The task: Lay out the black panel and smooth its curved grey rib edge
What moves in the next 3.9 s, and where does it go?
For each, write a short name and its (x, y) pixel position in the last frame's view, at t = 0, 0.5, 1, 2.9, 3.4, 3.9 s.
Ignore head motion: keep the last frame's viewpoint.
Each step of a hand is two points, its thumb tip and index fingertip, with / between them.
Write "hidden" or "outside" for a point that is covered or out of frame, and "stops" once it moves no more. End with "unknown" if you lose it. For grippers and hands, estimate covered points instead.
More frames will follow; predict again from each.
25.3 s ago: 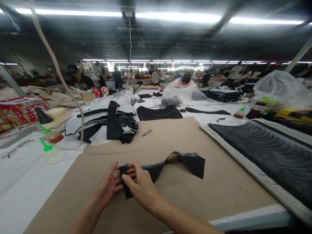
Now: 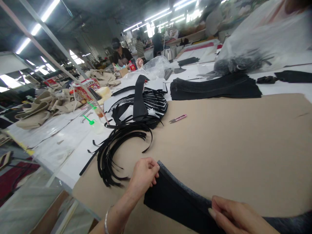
single thin black curved strip: (202, 207) (204, 204) (206, 204) (212, 206) (229, 216) (248, 224)
left hand: (157, 166)/(159, 170) (160, 165)/(160, 170) (159, 165)/(162, 170) (159, 166)/(158, 169) (180, 197)/(195, 196) (183, 202)/(208, 204)

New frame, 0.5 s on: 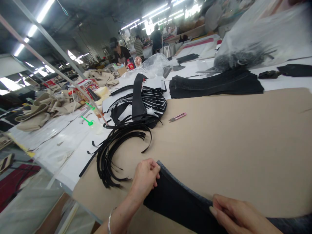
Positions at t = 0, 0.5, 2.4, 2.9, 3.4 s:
single thin black curved strip: (204, 207) (206, 207) (213, 209) (230, 220) (250, 228)
left hand: (158, 166)/(159, 171) (158, 166)/(160, 171) (157, 167)/(156, 170) (178, 200)/(194, 198) (182, 205)/(208, 207)

